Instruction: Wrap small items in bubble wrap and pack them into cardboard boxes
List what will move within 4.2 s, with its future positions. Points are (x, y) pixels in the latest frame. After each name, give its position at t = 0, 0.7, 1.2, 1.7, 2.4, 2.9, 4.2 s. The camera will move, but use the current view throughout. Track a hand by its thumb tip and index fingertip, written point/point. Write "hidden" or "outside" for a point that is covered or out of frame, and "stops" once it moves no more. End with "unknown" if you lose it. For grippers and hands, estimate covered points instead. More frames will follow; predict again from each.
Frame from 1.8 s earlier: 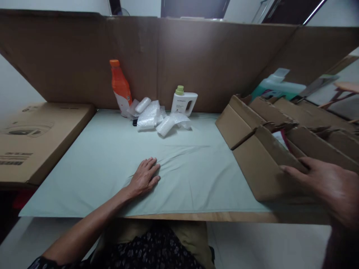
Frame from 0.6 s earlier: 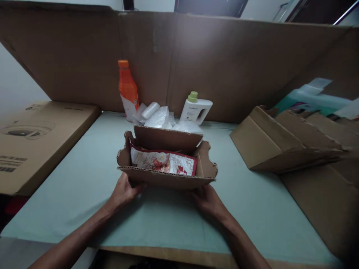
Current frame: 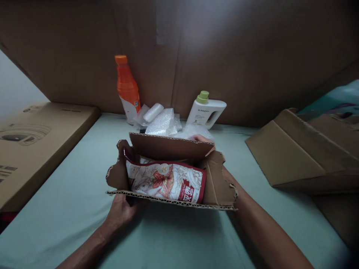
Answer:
open cardboard box with white and red pouch: (168, 178) (159, 172) (170, 167) stops
bubble wrap strip: (191, 133) (244, 206) (238, 207) (276, 249) (169, 232) (172, 242) (189, 232)
left hand: (144, 196)/(140, 196) (142, 197)/(132, 183) (139, 190)/(140, 179) (137, 194)/(135, 172) (140, 224)/(141, 204) (131, 227)/(142, 211) (159, 257)/(166, 223)
right hand: (190, 140)/(187, 140) (232, 234)/(231, 212) (233, 213)/(243, 195) (249, 260)/(240, 246) (185, 256)/(184, 238) (220, 245)/(213, 236) (168, 242)/(162, 219)

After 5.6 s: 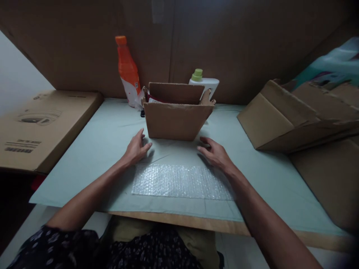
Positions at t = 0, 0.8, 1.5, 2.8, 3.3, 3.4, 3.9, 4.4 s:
bubble wrap strip: (179, 182) (170, 205) (171, 184) (163, 173) (162, 177) (163, 175) (163, 183) (159, 192)
left hand: (150, 144)/(146, 130) (155, 140)/(160, 136) (149, 228)/(165, 198) (154, 191)/(160, 180) (156, 191)/(159, 181) (156, 186)/(158, 176) (155, 186)/(156, 175) (156, 191)/(148, 170)
right hand: (199, 147)/(197, 139) (193, 242)/(192, 210) (191, 222)/(183, 210) (177, 203)/(169, 195) (175, 198)/(171, 184) (173, 198)/(167, 185) (172, 199)/(168, 186) (167, 197)/(165, 186)

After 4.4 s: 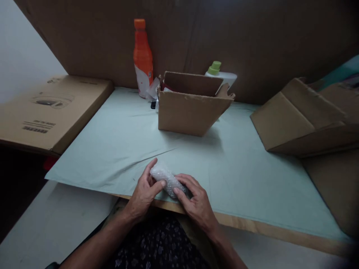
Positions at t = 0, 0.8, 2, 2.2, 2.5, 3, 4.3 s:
open cardboard box with white and red pouch: (191, 106) (194, 103) (190, 120) (173, 134) (171, 138) (172, 100) (166, 77)
bubble wrap strip: (168, 182) (269, 78) (184, 132) (174, 138) (171, 142) hidden hidden
left hand: (166, 180)/(157, 160) (174, 113)/(181, 112) (171, 135)/(162, 121) (151, 154)/(145, 141) (145, 159)/(142, 149) (134, 124)/(126, 106) (123, 118)/(105, 76)
right hand: (176, 187)/(174, 177) (259, 94)/(256, 86) (202, 134)/(206, 131) (191, 149)/(193, 144) (189, 154)/(191, 148) (188, 124)/(194, 118) (178, 104)/(182, 96)

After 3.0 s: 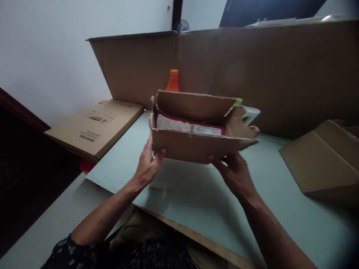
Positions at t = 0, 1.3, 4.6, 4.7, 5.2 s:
open cardboard box with white and red pouch: (196, 133) (194, 114) (116, 95) stops
left hand: (165, 148)/(160, 133) (155, 142)/(147, 109) (122, 120)/(113, 110) (126, 130)/(122, 123) (181, 168)/(184, 160)
right hand: (210, 156)/(215, 150) (201, 136)/(204, 129) (121, 133)/(122, 124) (125, 138)/(126, 130) (190, 178)/(188, 171)

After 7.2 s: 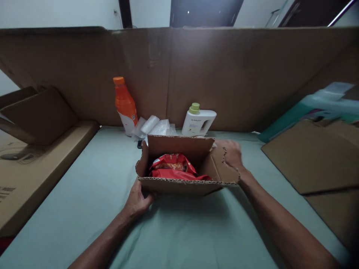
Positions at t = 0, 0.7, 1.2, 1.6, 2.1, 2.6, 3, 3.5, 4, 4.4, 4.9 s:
open cardboard box with red snack bag: (181, 167) (178, 175) (178, 175) (180, 164) (179, 152) stops
bubble wrap strip: hidden (222, 267) (193, 246) (193, 246) (193, 246) (182, 246) (174, 258) outside (169, 231) (174, 243) (175, 251)
left hand: (152, 190)/(150, 178) (167, 246)/(149, 203) (134, 214)/(124, 188) (155, 180)/(152, 162) (155, 166)/(153, 149) (152, 243)/(157, 229) (144, 268)/(151, 264) outside (142, 222)/(147, 210) (158, 233)/(159, 229) unknown
right hand: (208, 148)/(206, 149) (220, 234)/(226, 245) (224, 199)/(222, 199) (196, 180)/(199, 173) (194, 167)/(196, 154) (213, 218)/(210, 217) (185, 226)/(183, 212) (204, 238)/(206, 240) (196, 195)/(199, 186) (194, 203)/(195, 200) (184, 194)/(183, 182)

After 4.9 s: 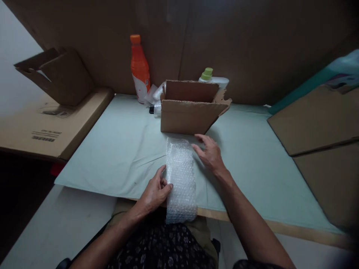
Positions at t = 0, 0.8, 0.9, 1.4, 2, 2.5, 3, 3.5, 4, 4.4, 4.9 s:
bubble wrap strip: (180, 174) (181, 182) (181, 182) (179, 180) (179, 179) (179, 176) (178, 181) (178, 180) (180, 171) (179, 169) (179, 167)
right hand: (191, 145)/(190, 137) (180, 152)/(179, 153) (179, 151)/(178, 151) (179, 159)/(176, 153) (180, 157)/(178, 152) (175, 215)/(167, 203) (190, 217)/(178, 207) (190, 203)/(183, 192) (190, 186)/(192, 170) (191, 186)/(188, 176) (178, 191)/(175, 181)

